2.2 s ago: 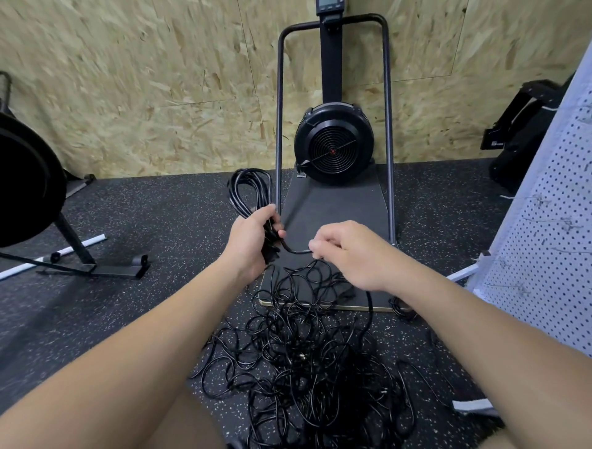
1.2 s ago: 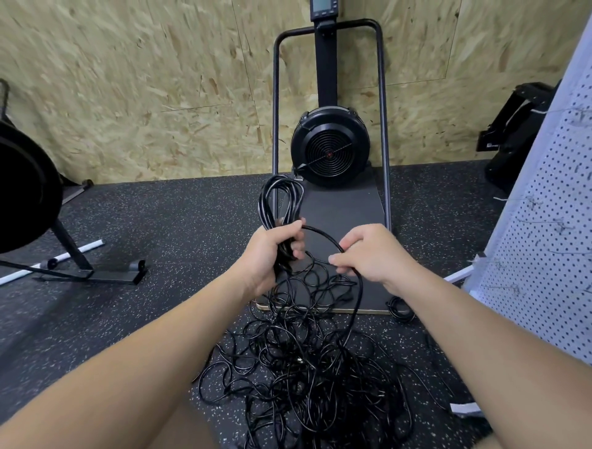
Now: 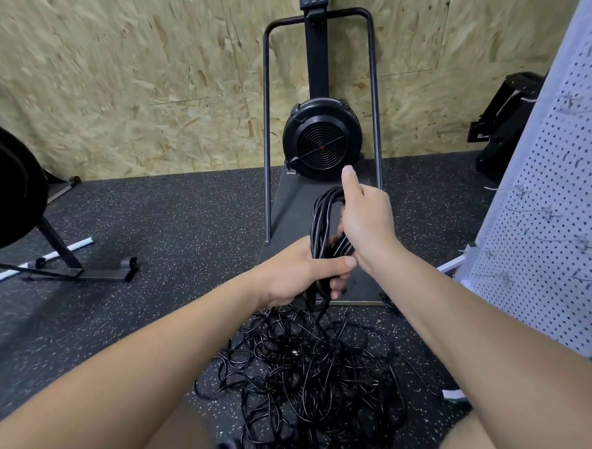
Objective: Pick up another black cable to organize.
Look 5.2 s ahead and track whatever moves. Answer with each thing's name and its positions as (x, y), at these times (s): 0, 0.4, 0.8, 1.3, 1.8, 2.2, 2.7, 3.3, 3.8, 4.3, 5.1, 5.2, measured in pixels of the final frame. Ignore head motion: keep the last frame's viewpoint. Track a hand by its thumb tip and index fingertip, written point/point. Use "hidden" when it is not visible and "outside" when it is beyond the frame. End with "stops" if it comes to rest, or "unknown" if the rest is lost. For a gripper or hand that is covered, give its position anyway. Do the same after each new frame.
long black power cable: (327, 241) (283, 204) (251, 198) (291, 212) (281, 208) (288, 222) (321, 235) (289, 209) (244, 195) (263, 191) (286, 210) (277, 205)
left hand: (352, 263)/(350, 266) (307, 215)/(303, 227) (276, 204)/(271, 219) (307, 203)/(312, 231) (301, 237)/(301, 228) (317, 245)/(306, 248) (345, 269)/(348, 263) (311, 225)/(308, 233) (271, 205)/(264, 214) (285, 194)/(286, 202) (301, 241)/(303, 230) (294, 234)/(296, 223)
right hand: (349, 167)/(351, 212) (323, 229)/(311, 237) (315, 290)/(318, 281) (313, 204)/(322, 234) (306, 241)/(318, 251) (326, 197)/(323, 213) (340, 188)/(331, 178) (328, 217)/(314, 241) (315, 266)/(325, 267) (318, 189)/(313, 199) (308, 259)/(317, 245) (316, 260)/(321, 261)

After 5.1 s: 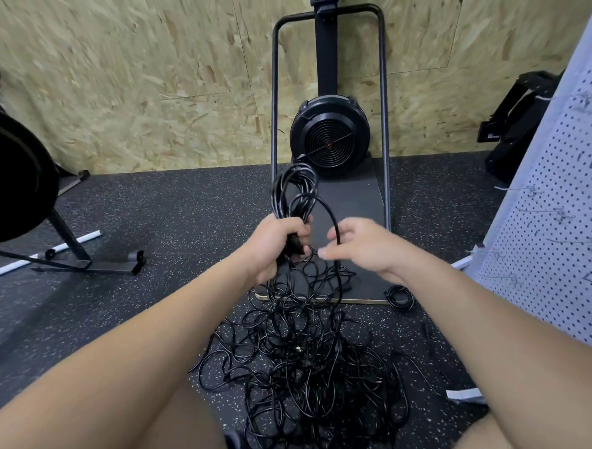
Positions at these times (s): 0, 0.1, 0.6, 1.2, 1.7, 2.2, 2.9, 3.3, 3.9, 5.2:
long black power cable: (294, 206) (286, 201) (310, 216) (335, 239) (336, 238) (286, 188) (318, 261) (340, 297) (316, 237) (339, 296)
left hand: (309, 236)/(311, 226) (302, 229)/(305, 218) (330, 234)/(339, 232) (354, 269)/(354, 268) (353, 263)/(371, 261) (308, 206)/(303, 215) (316, 318)/(306, 303) (324, 321)/(318, 313) (295, 269)/(293, 261) (326, 302)/(324, 289)
right hand: (316, 254)/(325, 241) (323, 256)/(329, 257) (340, 179)/(333, 194) (326, 176)/(346, 211) (338, 175)/(352, 194) (306, 233)/(294, 254) (318, 245)/(341, 242) (324, 249)/(337, 247) (338, 249)/(348, 254) (331, 258)/(342, 255)

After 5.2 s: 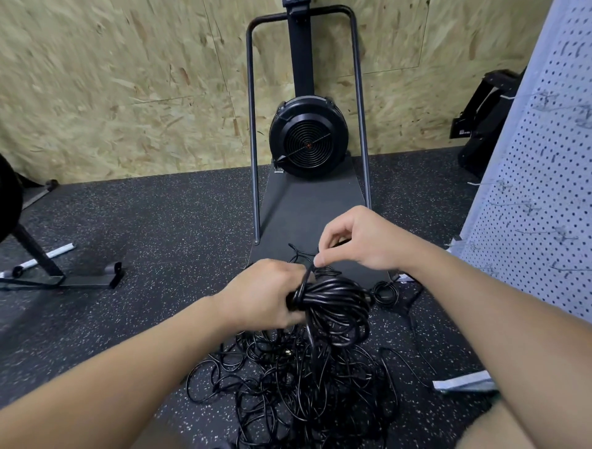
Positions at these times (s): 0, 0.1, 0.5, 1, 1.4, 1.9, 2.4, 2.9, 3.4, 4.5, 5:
long black power cable: (324, 300) (318, 291) (297, 242) (283, 254) (321, 296) (312, 259) (282, 243) (331, 290) (326, 284) (313, 252) (310, 242)
left hand: (311, 308)/(309, 294) (306, 295)/(299, 288) (296, 262)/(296, 249) (272, 269)/(266, 265) (313, 313)/(305, 295) (309, 284)/(304, 274) (278, 265)/(274, 256) (336, 303)/(334, 278) (323, 298)/(324, 279) (310, 252)/(311, 243) (305, 246)/(302, 246)
right hand: (314, 262)/(324, 259) (321, 254)/(325, 255) (322, 265)/(324, 281) (290, 284)/(311, 292) (322, 264)/(328, 263) (346, 264)/(344, 276) (321, 286)/(307, 286) (315, 266)/(328, 259) (315, 254)/(324, 257) (313, 245)/(311, 242) (320, 242)/(315, 234)

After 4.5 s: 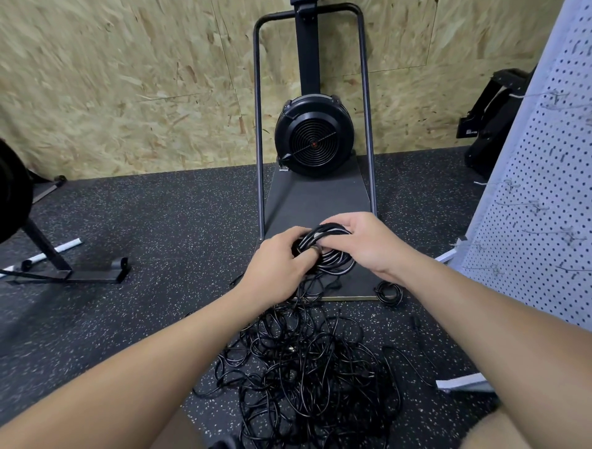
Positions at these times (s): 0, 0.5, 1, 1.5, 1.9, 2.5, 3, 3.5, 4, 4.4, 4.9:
long black power cable: (319, 248) (315, 239) (318, 237) (315, 244) (316, 248) (317, 246) (313, 255) (311, 258) (307, 259) (311, 259) (321, 260)
left hand: (316, 249)/(318, 239) (312, 242)/(308, 242) (317, 247)/(308, 238) (319, 254)/(315, 246) (323, 259)/(315, 248) (322, 250)/(314, 245) (322, 251)/(325, 254) (313, 233)/(327, 243) (313, 224)/(319, 236) (331, 231)/(337, 240) (339, 240)/(347, 245)
right hand: (319, 241)/(317, 239) (326, 239)/(321, 231) (329, 237)/(323, 234) (328, 236)/(318, 240) (332, 240)/(321, 246) (334, 246)/(332, 250) (335, 240)/(325, 233) (336, 224)/(328, 221) (316, 218)/(317, 225) (322, 200)/(316, 208) (320, 190)/(318, 200)

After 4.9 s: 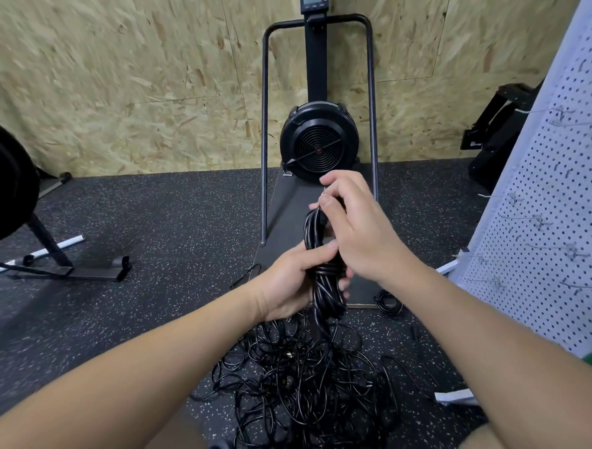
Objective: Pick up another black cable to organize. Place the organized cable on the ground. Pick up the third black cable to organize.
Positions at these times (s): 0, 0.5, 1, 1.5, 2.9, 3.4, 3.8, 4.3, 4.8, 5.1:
long black power cable: (324, 267) (338, 266) (338, 260) (372, 270) (371, 301) stops
thin black power cable: hidden hidden hidden (322, 250) (328, 274) (323, 278) (319, 243) (322, 215) (318, 212) (300, 188)
left hand: (343, 247)/(350, 253) (351, 259)/(351, 265) (342, 239)/(339, 243) (369, 253)/(373, 260) (321, 281)/(322, 282) (314, 282)/(315, 274) (306, 254)/(308, 257) (317, 246)/(320, 242) (330, 264)/(332, 262) (314, 234)/(311, 236)
right hand: (325, 198)/(323, 207) (344, 186)/(326, 217) (341, 194)/(336, 214) (385, 265)/(384, 257) (337, 279)/(334, 268) (329, 279)/(328, 277) (331, 241)/(329, 242) (337, 209)/(335, 220) (330, 208)/(328, 220) (333, 246)/(320, 228)

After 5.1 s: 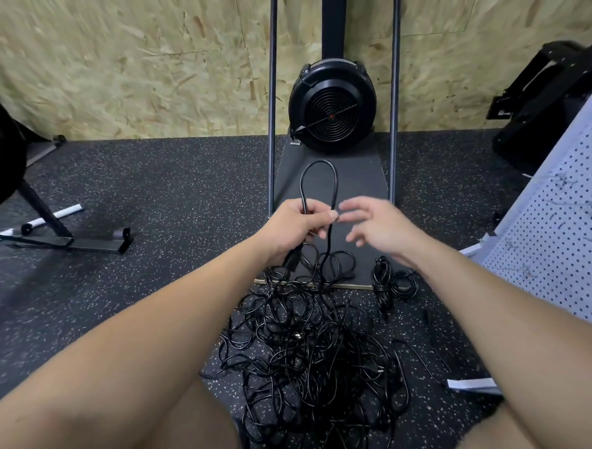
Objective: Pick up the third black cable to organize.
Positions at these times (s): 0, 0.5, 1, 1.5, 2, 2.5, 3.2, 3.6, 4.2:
thin black power cable: (320, 162) (316, 138) (339, 196) (327, 193) (344, 207) (337, 207) (340, 200) (337, 232) (342, 256)
left hand: (335, 217)/(331, 220) (308, 215)/(313, 215) (321, 217)/(314, 232) (315, 199)/(313, 221) (356, 225)/(334, 226) (342, 218)/(342, 221) (305, 219)/(303, 222) (304, 220)/(303, 218) (279, 186)/(298, 198)
right hand: (355, 231)/(341, 209) (345, 204)/(341, 213) (366, 178)/(359, 176) (348, 242)/(344, 231) (351, 205)/(345, 207) (349, 202)/(344, 210) (404, 190)/(391, 198) (388, 205)/(387, 202) (410, 208)/(379, 188)

